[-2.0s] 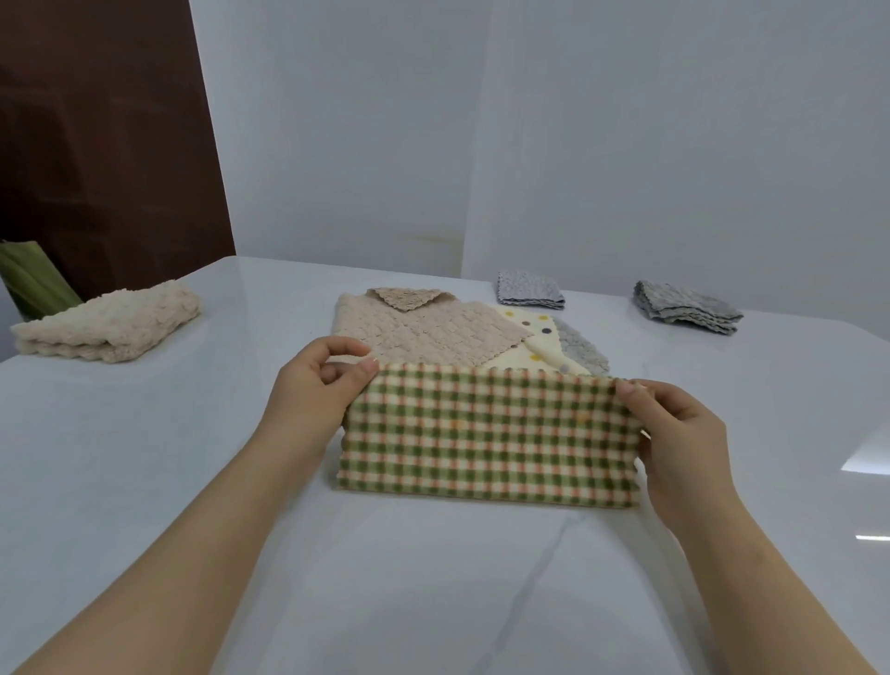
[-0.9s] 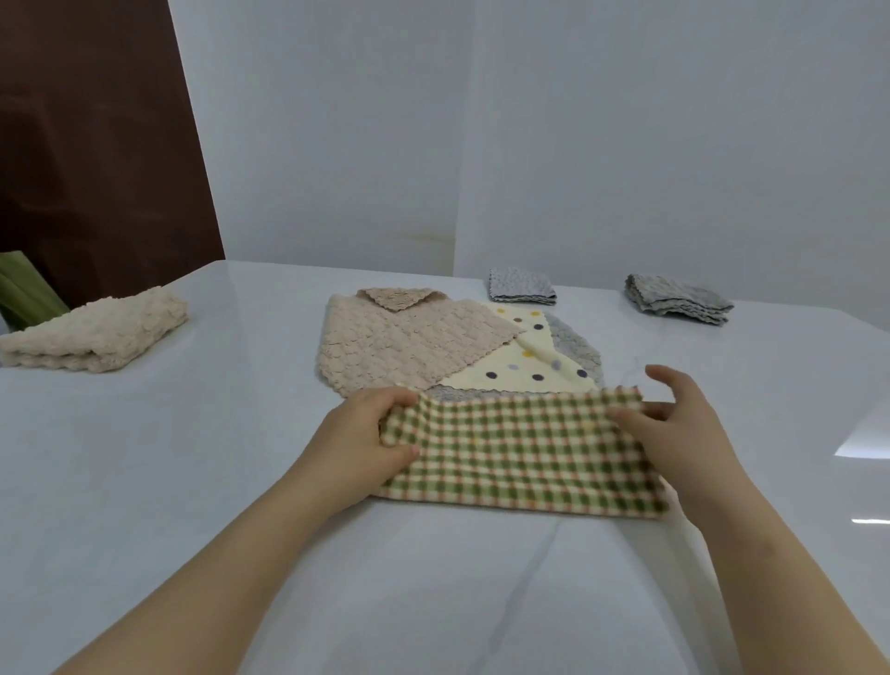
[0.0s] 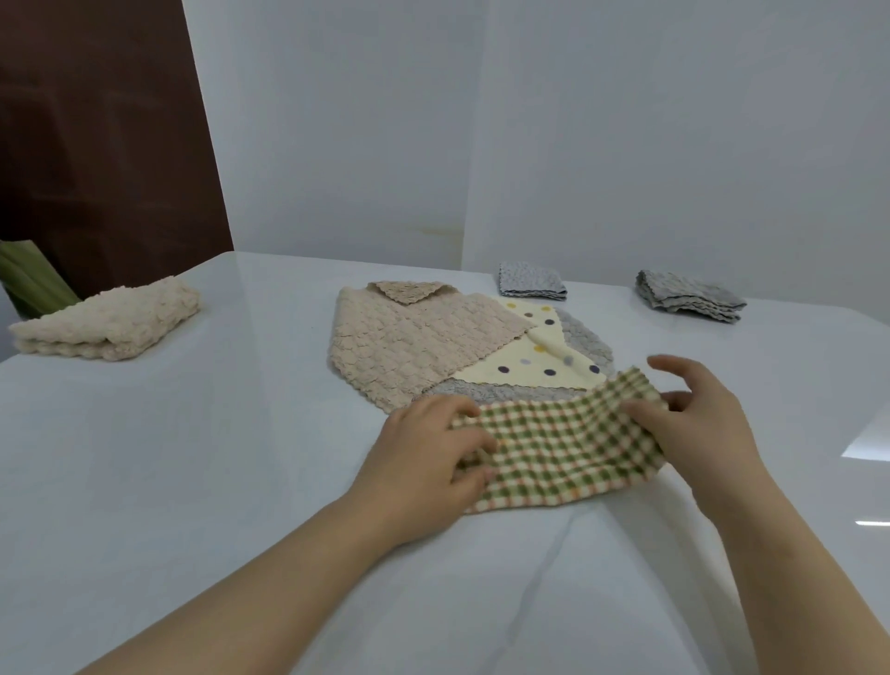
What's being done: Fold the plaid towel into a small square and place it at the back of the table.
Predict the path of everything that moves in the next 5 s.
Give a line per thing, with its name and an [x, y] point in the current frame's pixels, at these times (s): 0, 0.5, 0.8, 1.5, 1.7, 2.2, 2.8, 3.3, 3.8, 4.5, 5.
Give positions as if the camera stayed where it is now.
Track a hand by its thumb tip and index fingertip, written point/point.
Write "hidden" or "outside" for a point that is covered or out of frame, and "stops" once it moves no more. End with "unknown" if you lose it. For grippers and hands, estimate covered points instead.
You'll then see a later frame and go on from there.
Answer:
green plaid towel: [535, 452] [477, 459] [477, 450] [442, 452] [436, 449] [437, 456] [439, 457] [462, 424] [458, 410] [386, 245] [382, 260]
left hand: [503, 461]/[502, 438] [445, 373]/[450, 365] [464, 406]/[462, 406] [409, 419]/[407, 418] [399, 412]/[400, 411] [419, 411]/[420, 369] [423, 432]/[418, 383] [436, 424]/[443, 398] [420, 397]/[434, 377] [366, 242]/[373, 219] [359, 259]/[371, 243]
right hand: [623, 397]/[634, 351] [491, 412]/[501, 354] [545, 401]/[543, 376] [501, 428]/[498, 423] [486, 433]/[485, 431] [480, 425]/[472, 405] [465, 450]/[494, 441] [504, 420]/[483, 417] [483, 429]/[476, 399] [409, 250]/[407, 228] [406, 258]/[404, 246]

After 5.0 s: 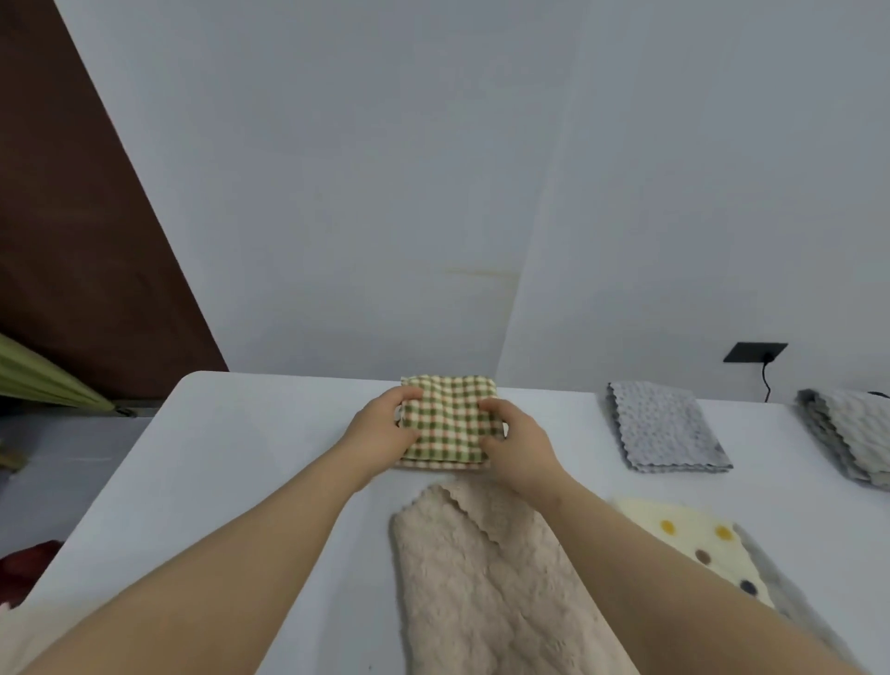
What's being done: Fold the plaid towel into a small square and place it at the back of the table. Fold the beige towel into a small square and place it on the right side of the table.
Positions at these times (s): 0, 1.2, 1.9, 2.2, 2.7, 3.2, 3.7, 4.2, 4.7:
green plaid towel: [445, 422] [420, 428] stops
beige textured towel: [494, 592] [494, 592] [494, 592] [494, 592] [533, 604] outside outside outside outside
left hand: [411, 429]/[423, 385] [546, 644]/[560, 612] outside outside outside outside outside outside outside
right hand: [491, 436]/[479, 394] [623, 645]/[591, 601] outside outside outside outside outside outside outside

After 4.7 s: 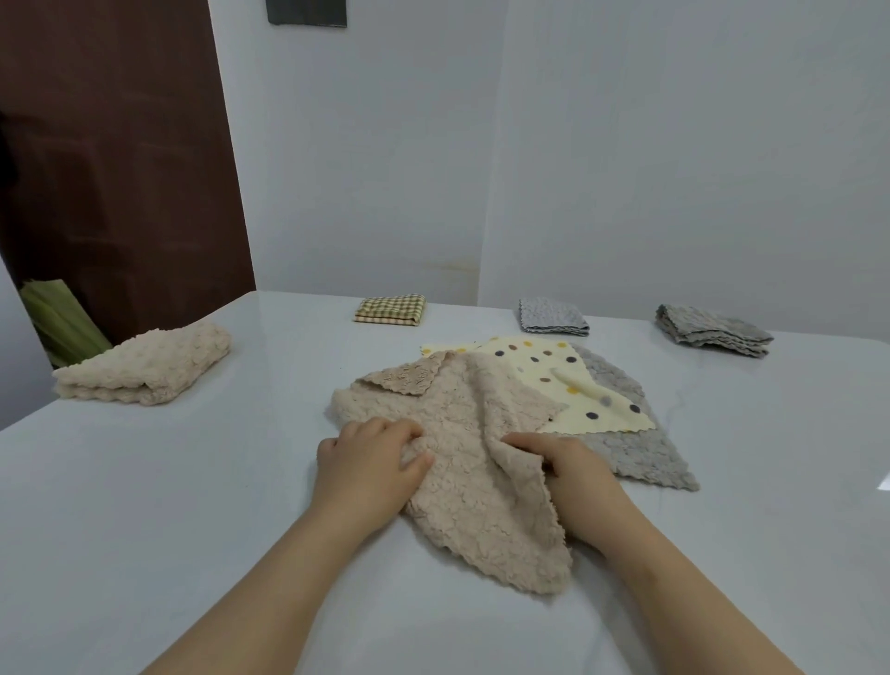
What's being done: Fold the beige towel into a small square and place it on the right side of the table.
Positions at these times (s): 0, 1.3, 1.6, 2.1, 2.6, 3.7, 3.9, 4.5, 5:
beige textured towel: [462, 463] [449, 488] [465, 487] [478, 496] [498, 469] [519, 447] [519, 447] [506, 430] [502, 430]
left hand: [434, 442]/[427, 420] [411, 433]/[405, 418] [400, 397]/[405, 399] [403, 403]/[398, 404] [401, 356]/[414, 369] [408, 438]/[418, 417] [459, 462]/[450, 413] [508, 504]/[490, 491] [389, 433]/[412, 432]
right hand: [523, 461]/[489, 438] [487, 448]/[478, 408] [539, 418]/[523, 410] [589, 434]/[563, 428] [609, 384]/[590, 367] [529, 503]/[512, 454] [539, 571]/[510, 499] [520, 487]/[562, 506] [555, 474]/[549, 465]

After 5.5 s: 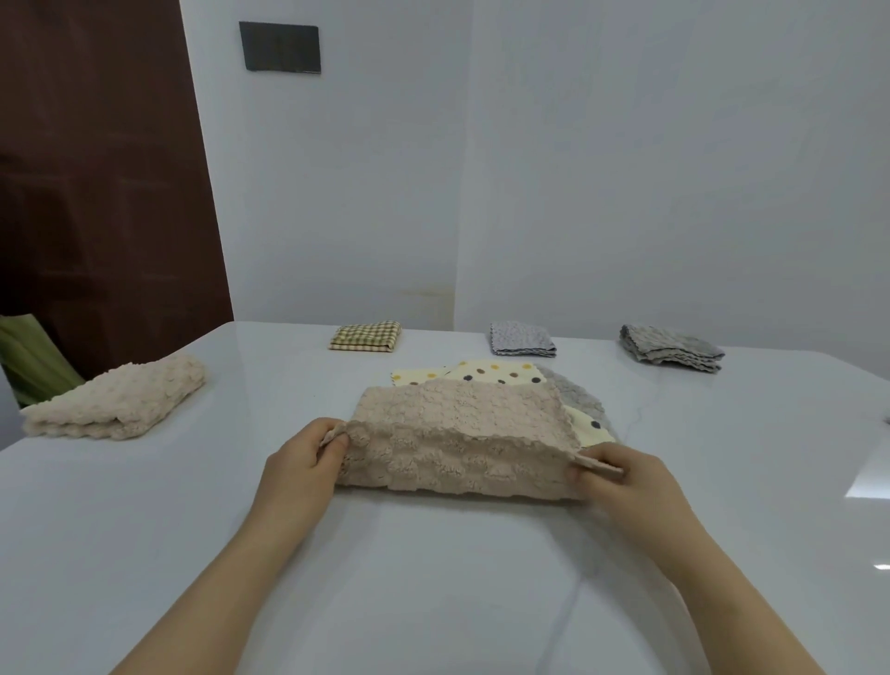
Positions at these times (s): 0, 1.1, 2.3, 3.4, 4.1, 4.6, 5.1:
beige textured towel: [462, 443] [463, 505] [471, 524] [469, 529] [470, 460] [467, 492] [483, 537]
left hand: [343, 432]/[359, 442] [358, 450]/[348, 477] [352, 453]/[346, 458] [359, 450]/[361, 455] [314, 382]/[318, 378] [315, 385]/[316, 386] [365, 478]/[376, 464]
right hand: [570, 471]/[565, 476] [568, 472]/[606, 493] [582, 468]/[610, 490] [559, 465]/[564, 478] [632, 415]/[614, 406] [610, 408]/[614, 413] [585, 490]/[592, 450]

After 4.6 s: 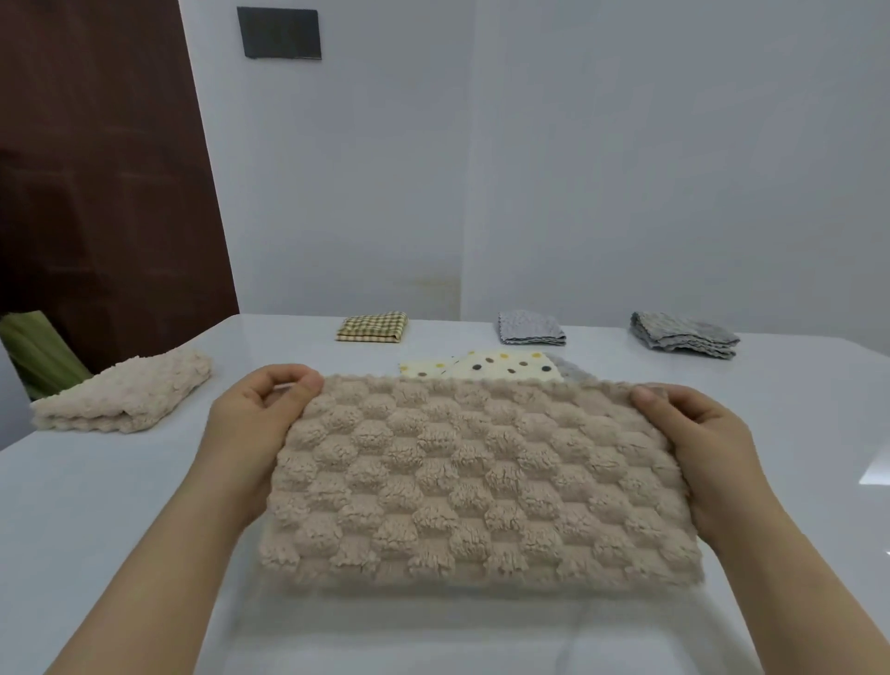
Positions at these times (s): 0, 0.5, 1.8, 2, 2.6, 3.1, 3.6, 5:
beige textured towel: [481, 482] [495, 526] [504, 495] [495, 494] [447, 497] [435, 501] [438, 504] [702, 534]
left hand: [323, 374]/[324, 375] [375, 468]/[387, 454] [499, 508]/[497, 458] [431, 438]/[444, 433] [401, 451]/[404, 405] [389, 441]/[387, 400] [426, 474]/[431, 443] [805, 624]/[757, 548]
right hand: [628, 394]/[633, 400] [601, 479]/[607, 439] [607, 444]/[611, 409] [585, 413]/[598, 376] [496, 416]/[484, 415] [451, 460]/[446, 438] [442, 485]/[436, 448] outside

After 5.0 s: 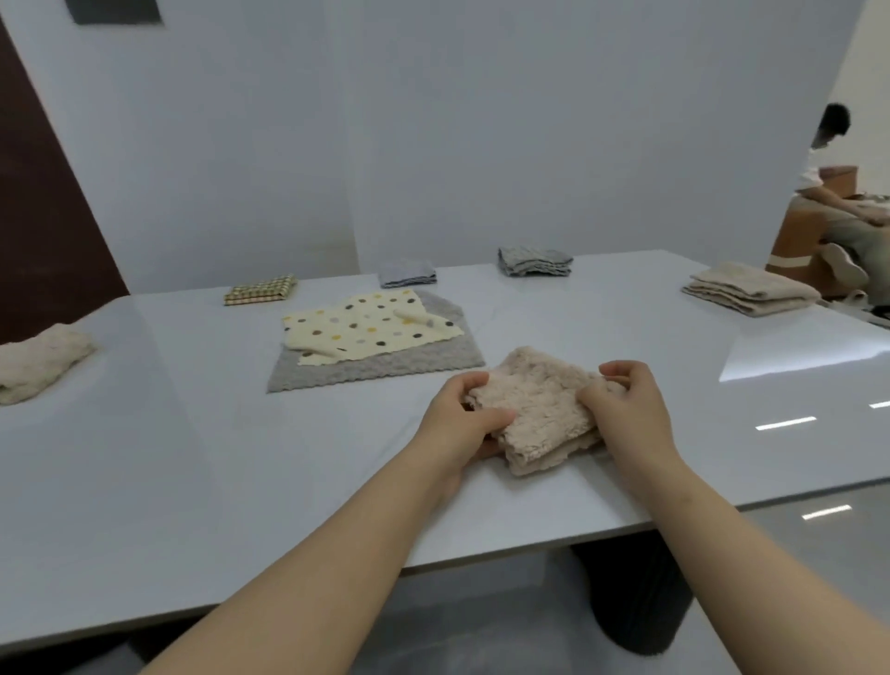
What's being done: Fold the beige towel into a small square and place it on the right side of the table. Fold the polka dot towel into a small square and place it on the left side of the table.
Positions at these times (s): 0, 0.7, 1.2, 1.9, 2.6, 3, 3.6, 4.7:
beige textured towel: [540, 409] [648, 411] [679, 422] stops
cream polka dot towel: [364, 327] [364, 327] [364, 327] [372, 324] [357, 317] [342, 325] [337, 409] [347, 373]
left hand: [512, 413]/[495, 378] [671, 411]/[659, 382] [496, 377]/[501, 368] [342, 350]/[342, 342] [311, 311]/[319, 314] [270, 327]/[279, 329] [241, 371]/[246, 383] [284, 350]/[292, 355]
right hand: [584, 388]/[598, 366] [762, 398]/[753, 383] [562, 358]/[555, 350] [377, 349]/[376, 346] [384, 333]/[386, 306] [400, 333]/[395, 330] [375, 377]/[375, 393] [388, 341]/[385, 346]

